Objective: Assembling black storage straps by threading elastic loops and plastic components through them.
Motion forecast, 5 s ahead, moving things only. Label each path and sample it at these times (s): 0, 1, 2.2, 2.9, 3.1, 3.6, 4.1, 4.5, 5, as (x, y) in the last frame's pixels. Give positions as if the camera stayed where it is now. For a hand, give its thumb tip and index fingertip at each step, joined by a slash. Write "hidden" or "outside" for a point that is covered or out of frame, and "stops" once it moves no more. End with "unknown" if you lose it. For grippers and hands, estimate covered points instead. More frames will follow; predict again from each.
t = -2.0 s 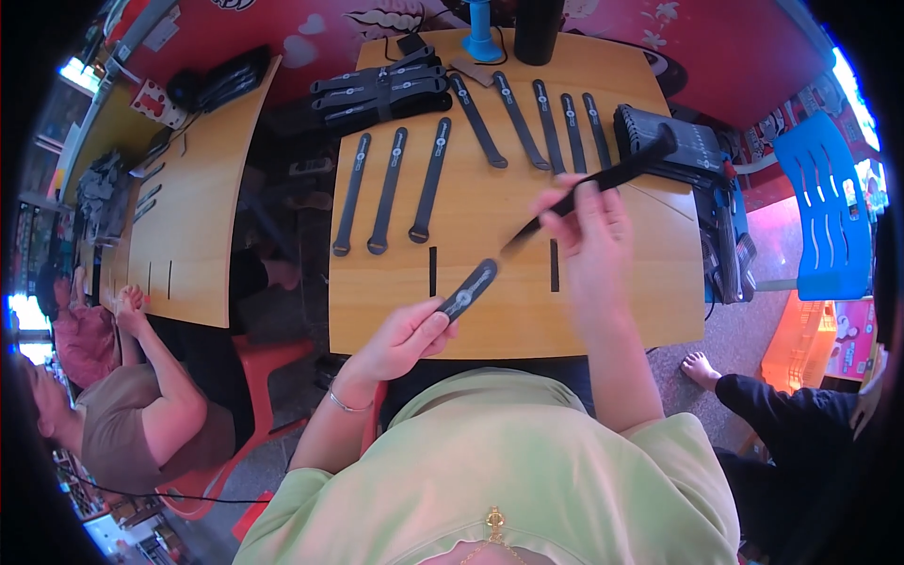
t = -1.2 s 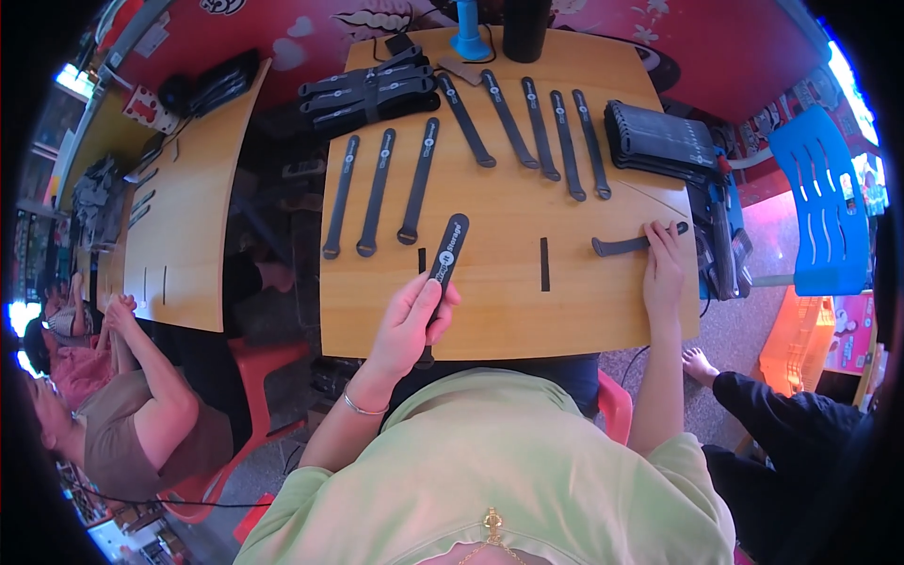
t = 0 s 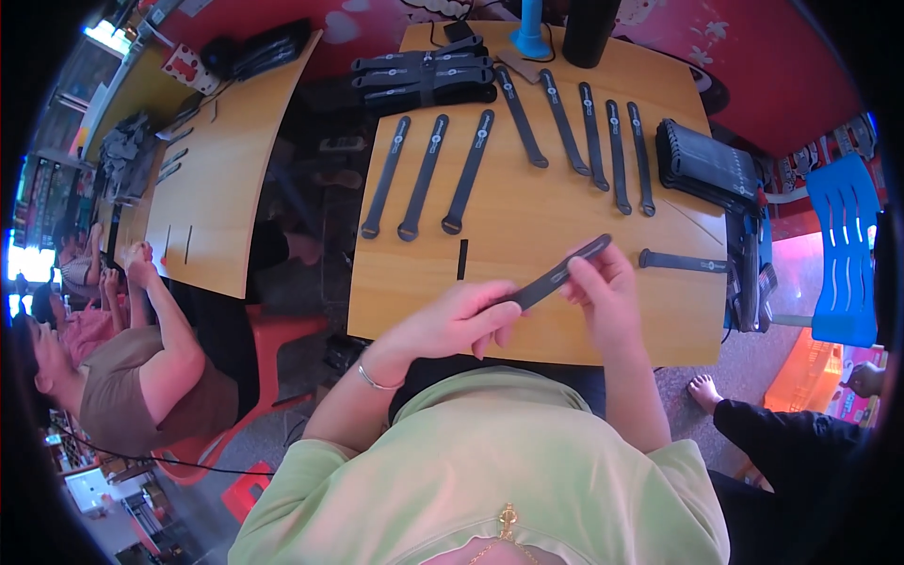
black strap with white logo: (534, 292) (580, 317) (522, 251) stops
left hand: (517, 297)/(525, 311) (467, 195)/(472, 178) (463, 237)/(466, 226) (463, 234)/(463, 223) (464, 233)/(464, 222) (464, 233)/(464, 221) (465, 235)/(463, 223) (465, 236)/(463, 225) (450, 215)/(435, 197)
right hand: (572, 260)/(569, 247) (645, 244)/(633, 231) (596, 253)/(592, 244) (599, 247)/(601, 245) (598, 248)/(601, 244) (595, 245)/(605, 243) (595, 245)/(607, 241) (593, 247)/(607, 238) (572, 210)/(583, 191)

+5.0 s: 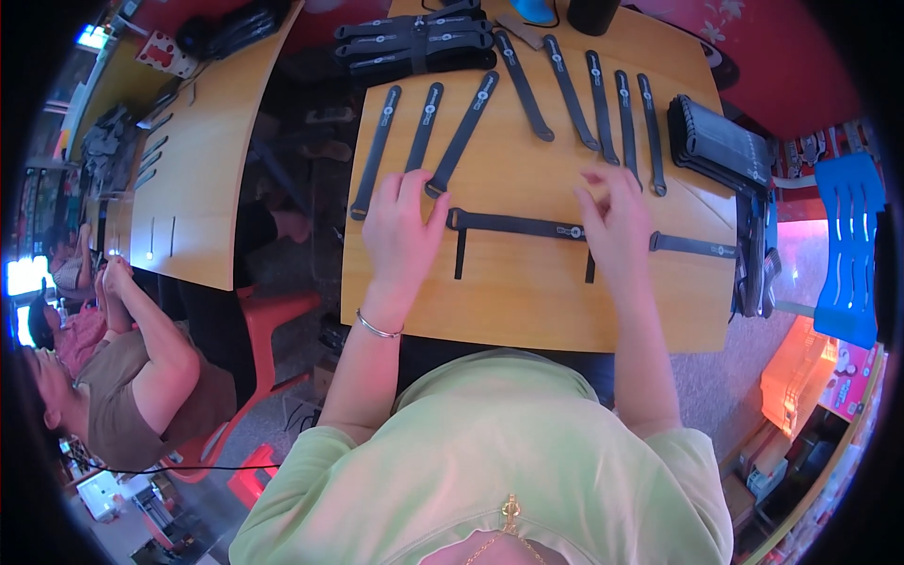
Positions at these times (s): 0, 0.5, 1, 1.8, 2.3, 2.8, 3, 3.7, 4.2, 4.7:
black strap with white logo: (463, 133) (467, 131) (468, 135) (530, 238) (529, 237) stops
left hand: (448, 194)/(432, 174) (452, 189)/(437, 164) (445, 195)/(439, 172) (450, 220)/(456, 206) (450, 218)/(451, 209) stops
right hand: (583, 189)/(595, 169) (493, 77)/(507, 57) (505, 81)/(513, 65) (619, 251)/(618, 240) (617, 248)/(618, 237) unknown

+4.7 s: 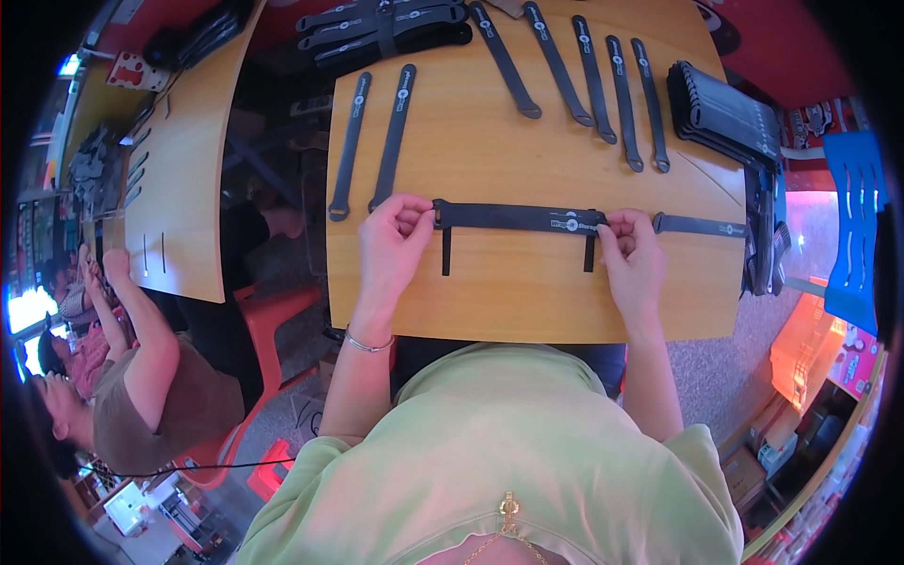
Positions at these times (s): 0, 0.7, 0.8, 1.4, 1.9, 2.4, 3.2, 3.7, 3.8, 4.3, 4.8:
black strap with white logo: (702, 226) (702, 226) (702, 226) (702, 226) (702, 226) (702, 240) (536, 268) (519, 232) stops
right hand: (606, 226)/(615, 215) (606, 224)/(615, 214) (606, 224)/(615, 213) (606, 224)/(616, 213) (611, 225)/(626, 210) (682, 241)/(688, 223) (593, 284)/(592, 264) (612, 237)/(612, 223) (612, 236)/(613, 224) (609, 231)/(613, 217) (607, 232)/(616, 215)

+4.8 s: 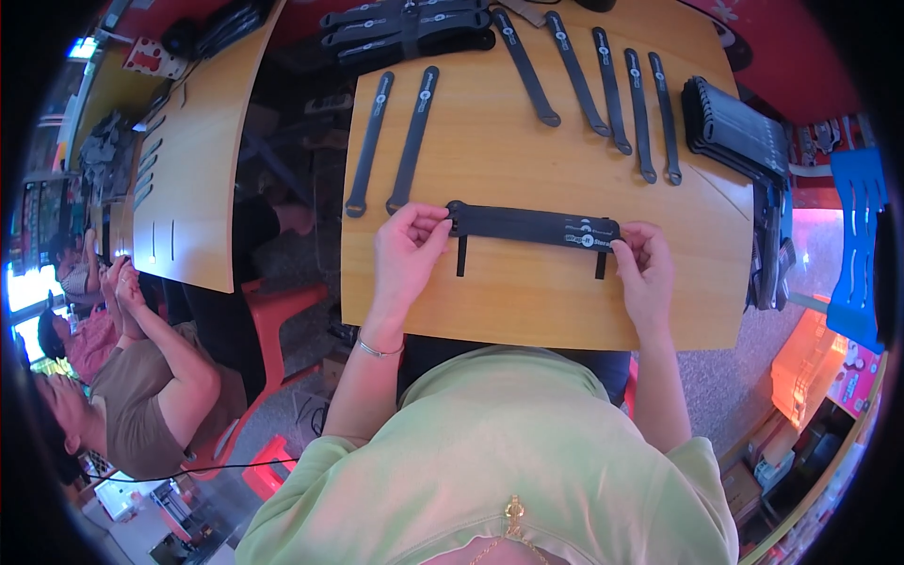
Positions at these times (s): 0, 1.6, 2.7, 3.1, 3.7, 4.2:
black strap with white logo: (414, 140) (414, 140) (414, 140) (414, 140) (411, 147) (494, 187)
left hand: (450, 222)/(447, 214) (451, 222)/(449, 215) (451, 222)/(446, 216) (409, 194)/(393, 179) (417, 198)/(407, 182) (424, 214)/(426, 201)
right hand: (618, 241)/(628, 225) (615, 235)/(626, 226) (616, 232)/(630, 220) (544, 146)/(544, 133) (443, 104)/(443, 87) (598, 167)/(583, 154)

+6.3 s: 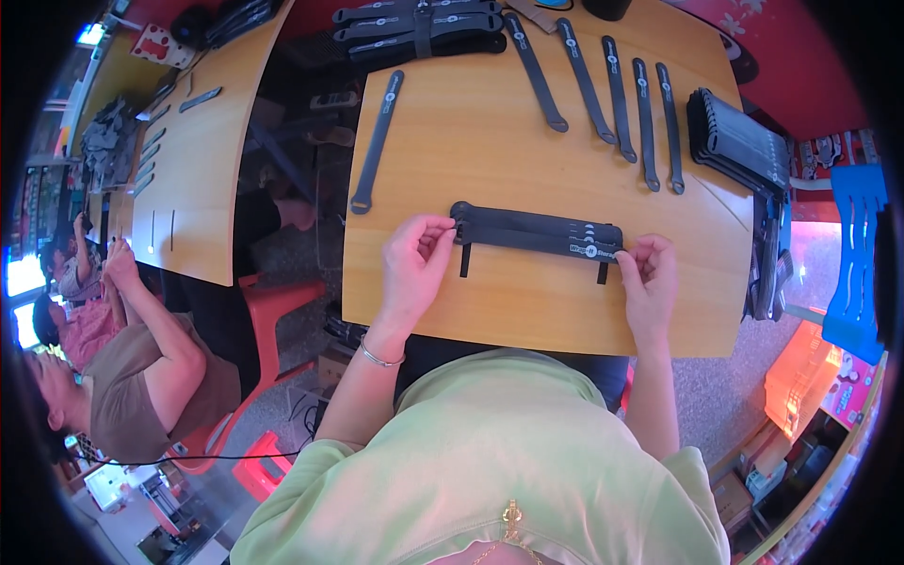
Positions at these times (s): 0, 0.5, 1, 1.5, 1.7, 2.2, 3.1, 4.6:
black strap with white logo: (535, 242) (537, 243) (536, 242) (538, 241) (537, 240) (539, 239) (466, 265) (466, 265)
black strap with white logo: (376, 143) (376, 143) (376, 143) (376, 143) (376, 143) (376, 143) (374, 152) (442, 159)
left hand: (454, 230)/(453, 221) (453, 230)/(452, 222) (453, 229)/(453, 224) (452, 230)/(452, 224) (452, 229)/(452, 224) (454, 230)/(451, 223) (373, 203)/(371, 201) (404, 210)/(394, 203)
right hand: (624, 251)/(641, 238) (622, 252)/(641, 241) (619, 252)/(637, 242) (618, 248)/(638, 239) (617, 249)/(637, 239) (616, 246)/(636, 238) (636, 242)/(633, 239) (544, 271)/(501, 256)

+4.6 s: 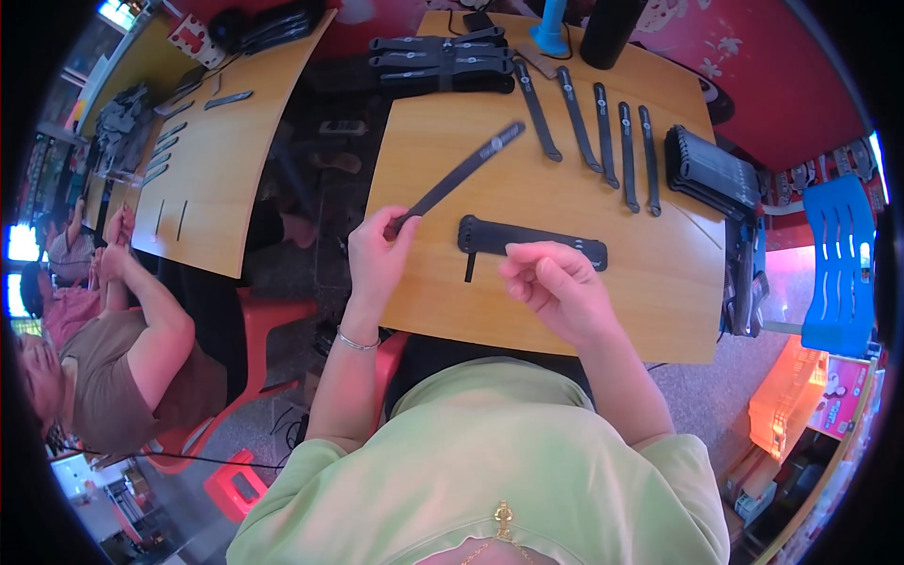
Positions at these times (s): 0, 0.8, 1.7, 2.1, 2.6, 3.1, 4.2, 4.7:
black strap with white logo: (455, 178) (469, 198) (469, 198) (469, 198) (469, 198) (469, 198) (505, 225) (532, 263)
left hand: (419, 218)/(411, 212) (411, 264)/(426, 259) (310, 215)/(344, 204) (311, 208)/(346, 197) (296, 204)/(334, 187) (304, 190)/(336, 190) (441, 230)/(448, 219) (465, 255)/(467, 240)
right hand: (547, 256)/(513, 243) (498, 290)/(510, 273) (453, 273)/(445, 267) (499, 281)/(491, 281) (517, 260)/(515, 261) (528, 226)/(519, 222) (591, 222)/(577, 210) (610, 275)/(611, 262)

